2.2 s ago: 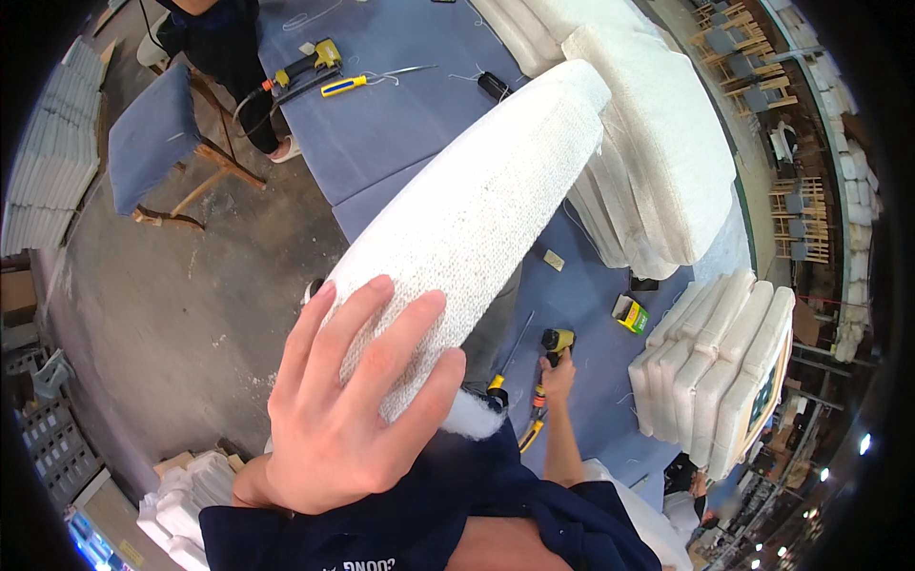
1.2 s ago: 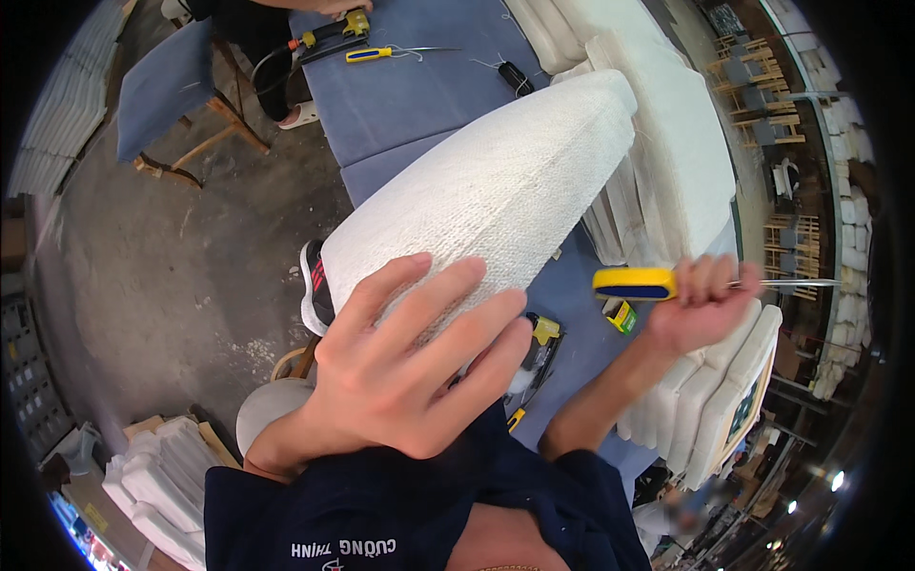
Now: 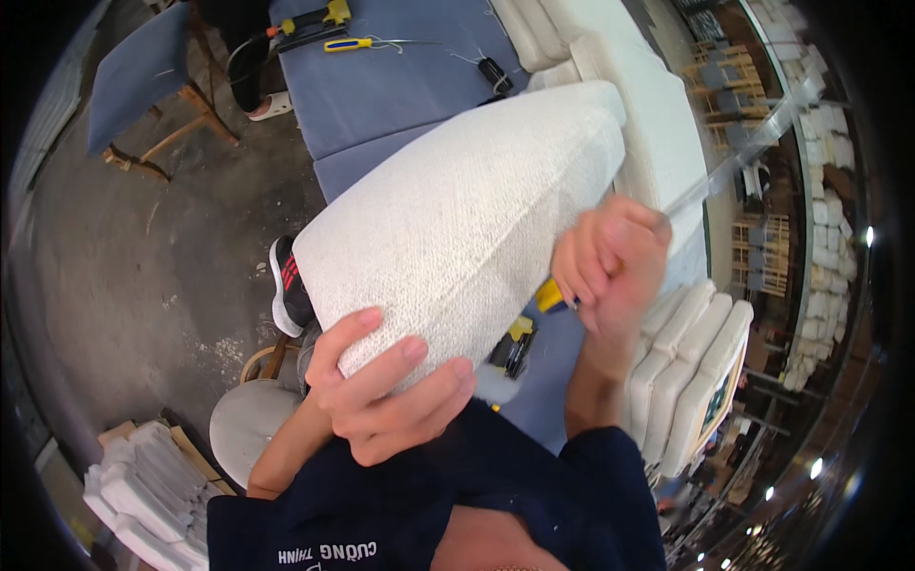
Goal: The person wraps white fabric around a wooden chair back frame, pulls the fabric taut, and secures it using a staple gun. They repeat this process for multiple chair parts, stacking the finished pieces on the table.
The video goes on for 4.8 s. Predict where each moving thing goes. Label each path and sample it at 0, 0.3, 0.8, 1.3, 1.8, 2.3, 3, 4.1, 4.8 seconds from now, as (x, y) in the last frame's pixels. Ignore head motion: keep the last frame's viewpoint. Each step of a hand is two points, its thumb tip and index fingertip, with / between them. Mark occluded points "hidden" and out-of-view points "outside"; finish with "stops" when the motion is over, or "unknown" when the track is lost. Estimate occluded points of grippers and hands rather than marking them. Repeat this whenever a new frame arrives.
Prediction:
white upholstered seat cushion: (457, 228) (464, 231) (486, 203) (468, 181) (482, 218) (481, 224) (482, 221) (445, 198) (484, 116)
long yellow-handled screwdriver: (572, 278) (634, 263) (678, 306) (465, 347) stops
left hand: (443, 387)/(454, 383) (439, 398)/(458, 388) (413, 383)/(431, 379) (364, 334)/(384, 314) (438, 394)/(446, 363) (439, 407)/(444, 366) (427, 401)/(432, 351) (426, 403)/(426, 366) (292, 292)/(246, 200)
right hand: (668, 230)/(660, 284) (780, 284)/(744, 330) (641, 266)/(623, 302) (492, 322)/(497, 319) (675, 566)/(666, 563) outside (709, 458)/(688, 413) (539, 278)/(548, 268) (541, 285)/(547, 297)

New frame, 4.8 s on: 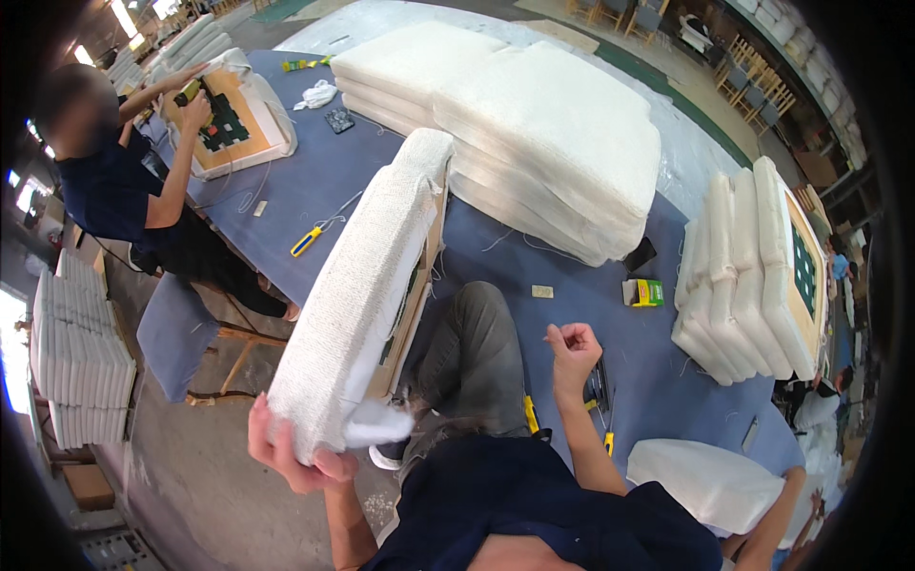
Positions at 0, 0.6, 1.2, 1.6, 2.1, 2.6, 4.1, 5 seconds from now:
white upholstered seat cushion: (365, 285) (360, 275) (373, 265) (453, 240) (454, 287) (413, 306) (396, 186) (325, 233)
left hand: (317, 450)/(271, 416) (360, 391)/(320, 377) (354, 344)/(288, 328) (481, 350)/(415, 318) (476, 429)/(435, 420) (351, 403)/(305, 379) (330, 82)/(270, 80) (315, 171)/(263, 126)
right hand: (552, 328)/(563, 333) (496, 346)/(510, 354) (402, 386)/(404, 398) (553, 346)/(551, 265) (506, 313)/(512, 313) (447, 236)/(454, 239) (429, 115)/(414, 125) (386, 297)/(389, 270)

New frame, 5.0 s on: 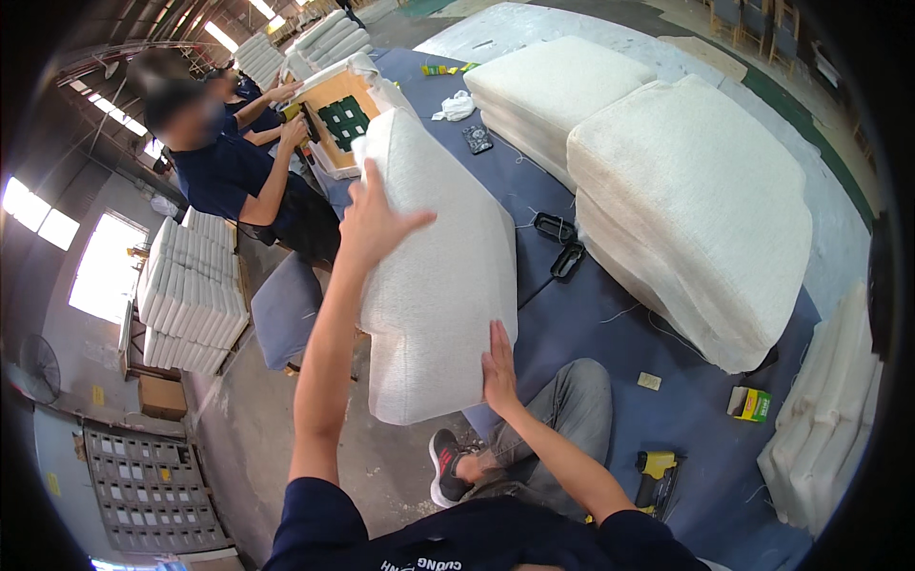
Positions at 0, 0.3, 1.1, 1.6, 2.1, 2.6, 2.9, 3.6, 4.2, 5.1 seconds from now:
white upholstered seat cushion: (436, 271) (424, 285) (467, 403) (348, 341) (335, 123) hidden hidden hidden hidden hidden
left hand: (422, 217)/(366, 163) (390, 277)/(321, 227) (454, 535)/(412, 520) (379, 521)/(358, 492) (298, 436)/(313, 377) unknown
right hand: (483, 353)/(494, 324) (508, 357)/(512, 349) (527, 339)/(504, 344) (547, 303)/(521, 293) unknown

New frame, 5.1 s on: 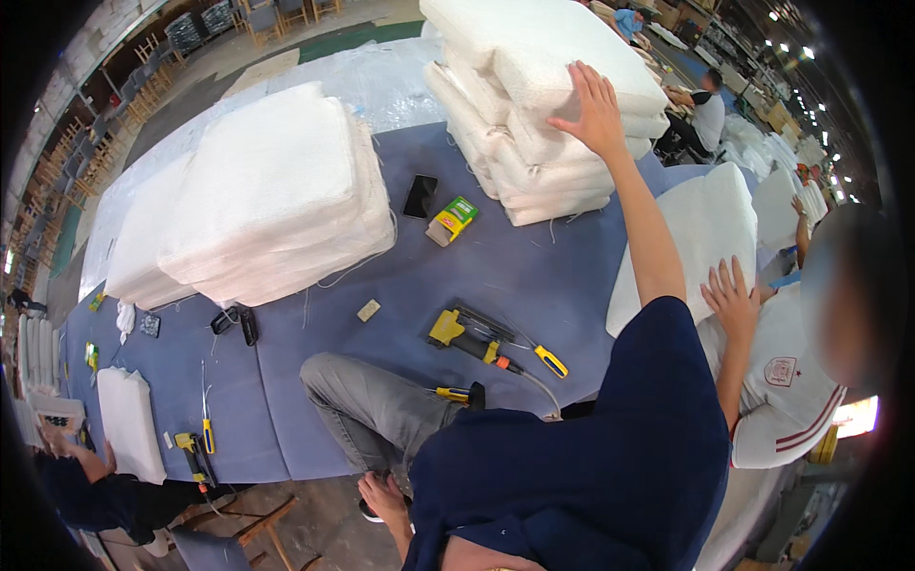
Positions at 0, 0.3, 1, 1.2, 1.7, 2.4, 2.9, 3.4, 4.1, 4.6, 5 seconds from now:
white upholstered seat cushion: (543, 50) (551, 66) (551, 66) (569, 70) (568, 76) (553, 100) (541, 50) stops
left hand: (391, 478)/(372, 473) (392, 476)/(369, 473) (390, 476)/(363, 479) (393, 474)/(365, 478) (392, 476)/(356, 474) (380, 483)/(351, 479) (372, 473)/(363, 465) (363, 469)/(364, 475) (365, 475)/(365, 476) (359, 472)/(354, 477) (383, 475)/(379, 482)
right hand: (554, 106)/(570, 65) (619, 7)/outside outside (640, 99)/(643, 81) (558, 109)/(562, 60) (549, 79)/(560, 62) (475, 326)/(473, 307) (461, 410)/(452, 375) (449, 382)/(454, 371) (651, 418)/(661, 400) (609, 377)/(617, 363)

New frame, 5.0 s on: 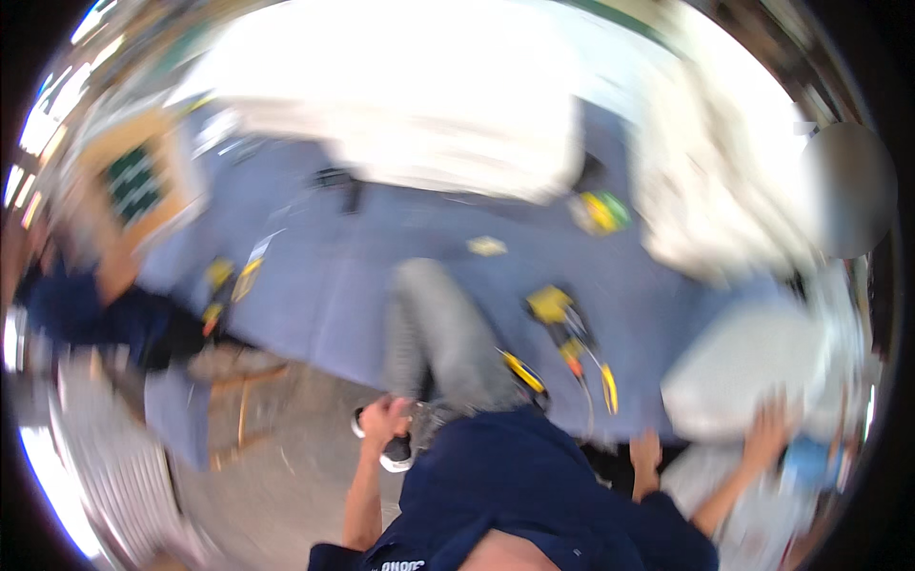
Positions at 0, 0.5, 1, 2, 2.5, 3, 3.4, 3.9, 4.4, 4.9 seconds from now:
left hand: (402, 402)/(392, 405) (404, 401)/(398, 400) (411, 410)/(402, 400) (407, 399)/(392, 395) (413, 407)/(394, 389) (405, 406)/(390, 395) (398, 402)/(389, 396) (398, 408)/(390, 397) (389, 397)/(391, 391) (371, 405)/(375, 398)
right hand: (632, 436)/(645, 429) (573, 367)/(589, 357) (592, 373)/(606, 363) (616, 382)/(629, 379) (622, 367)/(629, 373) (577, 265)/(574, 260) (567, 164)/(550, 161) (562, 169)/(548, 166) (526, 175)/(508, 174) (510, 144)/(489, 152)

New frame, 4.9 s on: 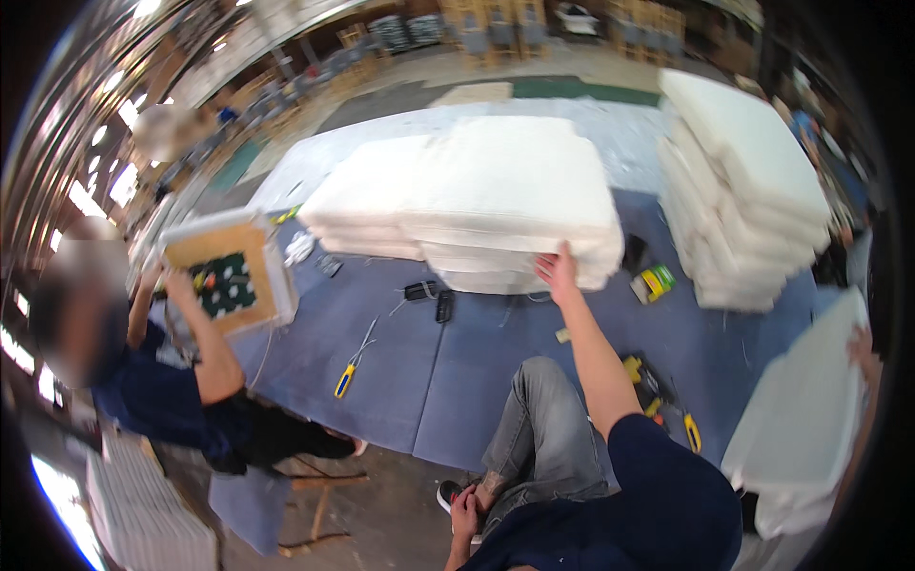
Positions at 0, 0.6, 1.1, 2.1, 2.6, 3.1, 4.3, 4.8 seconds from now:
white upholstered seat cushion: (515, 178) (524, 190) (511, 206) (503, 318) (503, 375) (375, 422) (402, 406) (439, 373)
left hand: (470, 494)/(474, 488) (443, 481)/(447, 478) (455, 481)/(454, 480) (523, 404)/(537, 386) (491, 446)/(440, 412) (382, 503)/(354, 481) (579, 530)/(583, 509) (723, 325)/(704, 299)
right hand: (563, 239)/(548, 250) (557, 267)/(549, 286) (552, 293)/(541, 306) (605, 416)/(603, 391) (684, 274)/(694, 219) (474, 333)/(481, 313) (466, 325)/(475, 307) (455, 341)/(466, 320)

